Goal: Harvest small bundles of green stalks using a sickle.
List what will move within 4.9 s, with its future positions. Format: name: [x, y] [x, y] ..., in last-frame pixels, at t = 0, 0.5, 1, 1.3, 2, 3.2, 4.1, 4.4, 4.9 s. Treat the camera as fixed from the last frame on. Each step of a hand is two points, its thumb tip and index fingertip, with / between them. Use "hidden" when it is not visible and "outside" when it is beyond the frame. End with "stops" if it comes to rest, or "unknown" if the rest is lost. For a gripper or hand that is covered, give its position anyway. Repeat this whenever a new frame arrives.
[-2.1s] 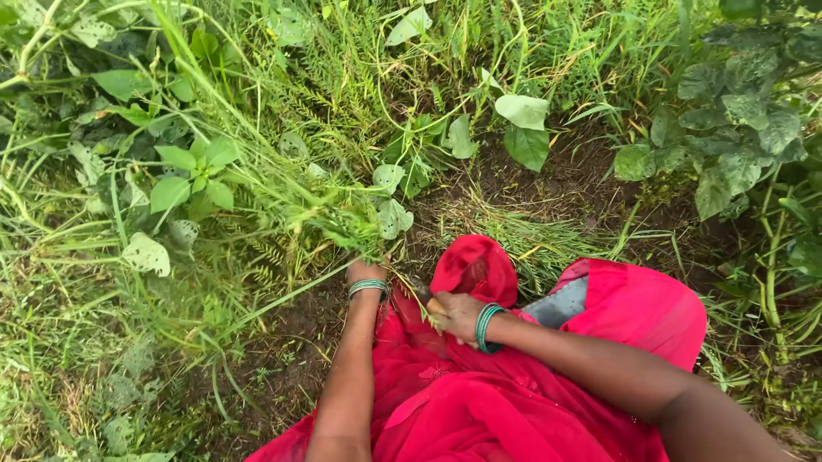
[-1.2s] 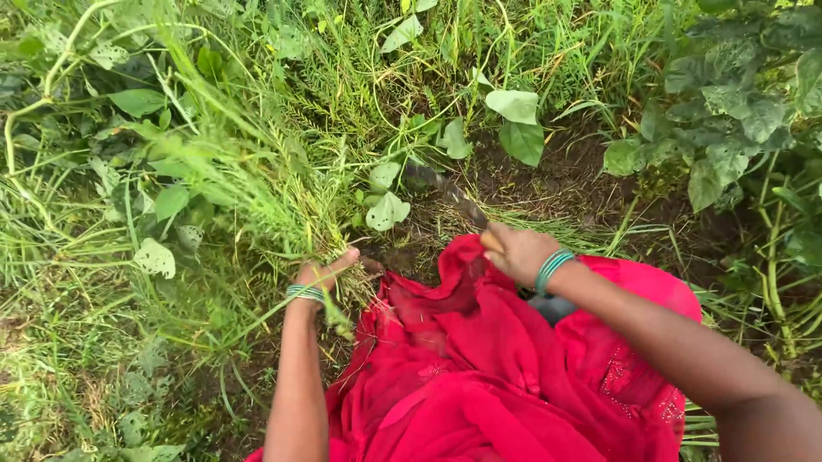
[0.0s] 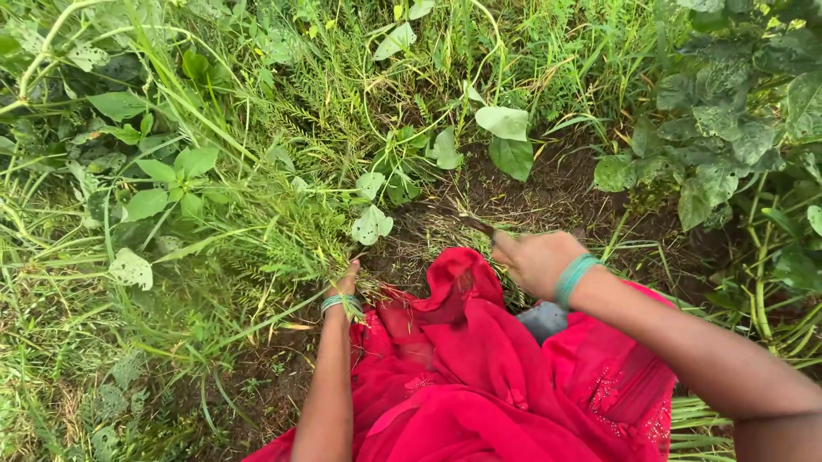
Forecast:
sickle with wooden handle: [475, 225] [550, 28] [541, 126] [485, 244] [494, 211] [468, 232] [455, 238] [451, 252] [451, 270]
bundle of green stalks: [293, 234] [284, 231] [295, 235] [296, 237] [286, 242] [317, 218] [309, 219] [315, 214] [340, 199]
trailing vine with pale leaves: [401, 164] [440, 39] [412, 122] [400, 147] stops
left hand: [358, 261]/[343, 276] [347, 258]/[345, 253] [357, 257]/[357, 263] [363, 260]/[358, 268] [356, 266]/[354, 276] [401, 270]/[397, 276] [404, 244]/[390, 251] [411, 237]/[398, 250] [406, 242]/[405, 242]
right hand: [502, 268]/[503, 246] [546, 88]/[562, 79] [576, 211]/[582, 172] [517, 271]/[511, 251] [531, 255]/[536, 232] [490, 272]/[499, 263] [473, 274]/[481, 264] [470, 294]/[481, 285] [464, 309]/[471, 289]

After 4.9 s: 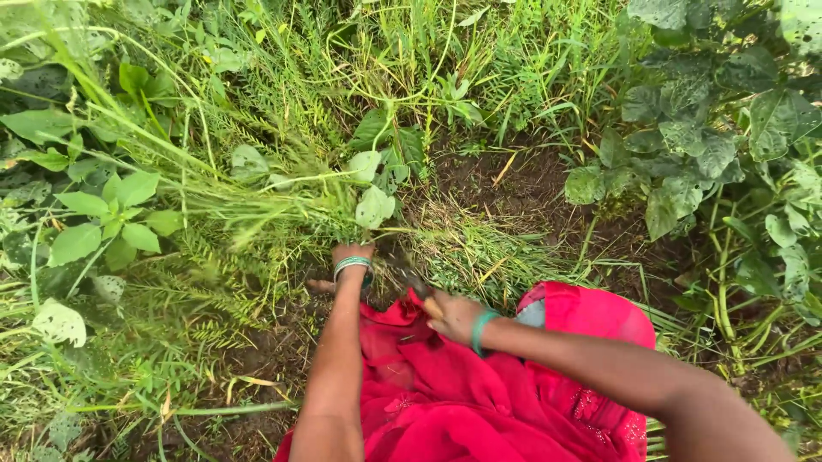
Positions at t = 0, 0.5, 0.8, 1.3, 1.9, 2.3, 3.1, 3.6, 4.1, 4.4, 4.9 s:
sickle with wooden handle: [414, 282] [444, 267] [420, 259] [392, 272] [383, 293] [407, 298] [391, 269] [385, 277] [371, 284] [369, 284] [397, 258]
bundle of green stalks: [293, 208] [206, 259] [213, 277] [240, 263] [278, 230] [300, 209] [202, 259] [235, 259] [242, 250] [253, 237] [227, 232]
left hand: [367, 248]/[366, 248] [270, 278]/[268, 284] [307, 296]/[305, 304] [321, 278]/[319, 290] [362, 265]/[331, 261] [335, 267]/[327, 268] [287, 272]/[288, 282] [316, 262]/[308, 280] [327, 260]/[315, 274] [325, 250]/[315, 268] [282, 244]/[284, 247]
right hand: [428, 323]/[434, 300] [478, 324]/[483, 299] [445, 306]/[456, 289] [414, 308]/[424, 292] [397, 329]/[405, 310] [444, 349]/[447, 330] [413, 311]/[425, 298] [393, 308]/[404, 293] [388, 319]/[395, 300] [379, 314]/[384, 294] [422, 303]/[428, 285]

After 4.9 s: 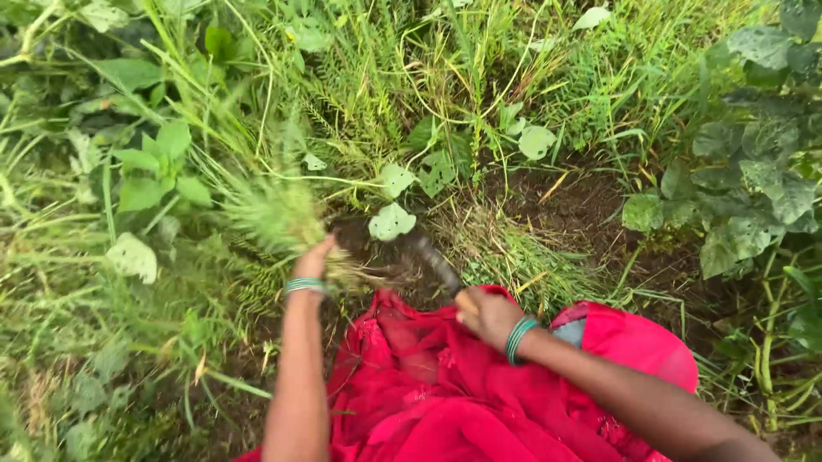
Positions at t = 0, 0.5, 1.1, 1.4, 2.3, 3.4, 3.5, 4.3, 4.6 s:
sickle with wooden handle: [442, 269] [407, 278] [380, 275] [367, 284] [410, 324] [378, 302] [375, 301] [384, 315] [394, 298]
bundle of green stalks: [280, 216] [244, 238] [237, 265] [249, 262] [305, 195] [303, 211] [312, 217] [143, 259] [49, 297]
left hand: [331, 236]/[328, 239] [307, 279]/[314, 281] [297, 279]/[298, 304] [313, 275]/[315, 301] [328, 258]/[320, 258] [340, 252]/[322, 250] [337, 249]/[334, 248] [255, 272]/[255, 278] [209, 285]/[219, 281]
right hand: [461, 319]/[468, 302] [431, 325]/[434, 298] [403, 321]/[409, 300] [392, 335]/[397, 311] [443, 381]/[441, 357] [385, 337]/[394, 317] [383, 334]/[390, 310] [428, 386]/[424, 365] [424, 373]/[420, 353]

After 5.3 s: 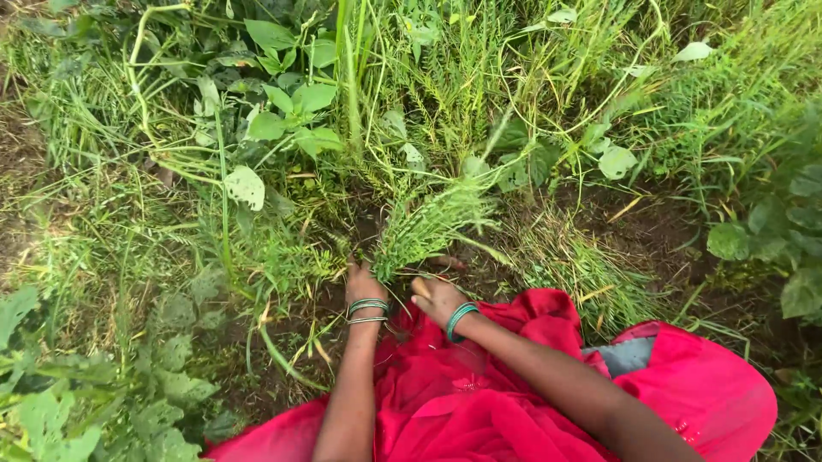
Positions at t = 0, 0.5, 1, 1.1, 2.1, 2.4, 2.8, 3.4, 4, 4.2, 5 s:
sickle with wooden handle: [411, 275] [418, 286] [430, 302] [441, 313] [430, 307] [415, 307] [409, 309] [448, 345] [457, 282] [448, 282] [407, 328]
bundle of green stalks: [426, 225] [427, 210] [422, 202] [415, 194] [424, 228] [411, 234] [401, 240] [409, 225] [307, 130] [164, 122] [299, 208]
left hand: [374, 285]/[367, 259] [378, 256]/[369, 248] [386, 261]/[373, 251] [379, 253]/[372, 250] [392, 301]/[385, 301] [374, 294]/[360, 277] [367, 283]/[349, 270] [374, 279]/[364, 271] [349, 209]/[299, 184] [291, 181]/[241, 152] [254, 281]/[237, 263]
right hand: [412, 299]/[424, 290] [425, 320]/[430, 297] [448, 344]/[447, 329] [464, 360]/[464, 332] [434, 328]/[439, 302] [424, 331]/[426, 307] [423, 343]/[421, 315] [481, 391]/[473, 358] [480, 339]/[481, 317] [475, 338]/[474, 316] [414, 345]/[405, 329]

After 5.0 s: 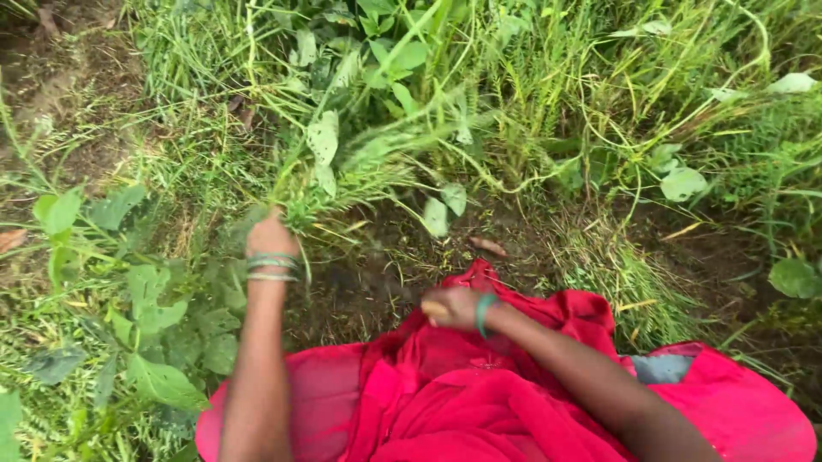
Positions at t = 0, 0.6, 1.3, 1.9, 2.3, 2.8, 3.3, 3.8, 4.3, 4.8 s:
sickle with wooden handle: [426, 307] [447, 259] [429, 286] [385, 225] [387, 241] [417, 279] [436, 288] [388, 285] [368, 289] [409, 320]
bundle of green stalks: [344, 173] [422, 223] [253, 176] [170, 196] [216, 168] [273, 193] [296, 182] [292, 199] [309, 198] [306, 173]
left hand: [290, 234]/[278, 214] [421, 279]/[388, 284] [272, 233]/[256, 235] [219, 271]/[209, 268] [282, 240]/[281, 261] [303, 262]/[297, 269] [322, 260]/[315, 264] [337, 265]/[299, 260] [335, 261]/[315, 252] [329, 243]/[317, 237]
right hand: [430, 325]/[424, 308] [452, 283]/[454, 264] [463, 335]/[462, 311] [407, 272]/[414, 250] [414, 292]/[418, 282] [444, 328]/[445, 298] [456, 331]/[458, 309] [399, 309]/[404, 295] [380, 312]/[382, 293] [448, 362]/[448, 347]

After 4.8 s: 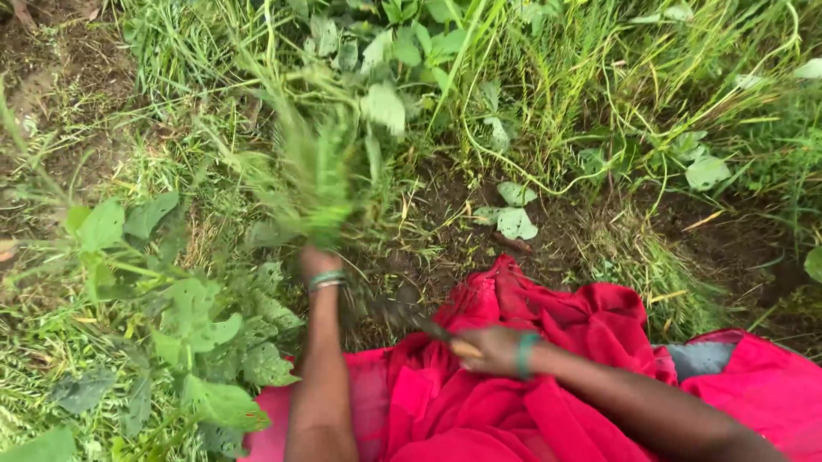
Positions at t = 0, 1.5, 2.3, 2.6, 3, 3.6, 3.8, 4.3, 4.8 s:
sickle with wooden handle: [424, 325] [402, 321] [460, 316] [447, 313] [424, 325] [472, 301] [449, 301] [438, 244] [435, 274]
bundle of green stalks: [315, 177] [324, 208] [326, 185] [281, 202] [326, 198] [220, 194] [184, 193] [265, 193] [262, 199]
left hand: [338, 248]/[326, 241] [377, 275]/[341, 262] [349, 269]/[338, 263] [346, 267]/[331, 278] [379, 271]/[361, 274] [298, 234]/[299, 243] [292, 225]/[297, 234] [343, 244]/[327, 252] [338, 257]/[327, 264]
right hand: [464, 367]/[463, 351] [407, 353]/[412, 328] [489, 379]/[486, 354] [464, 367]/[467, 343] [441, 372]/[443, 348] [495, 367]/[498, 348] [467, 354]/[470, 334] [452, 295]/[459, 284] [447, 329]/[455, 309]

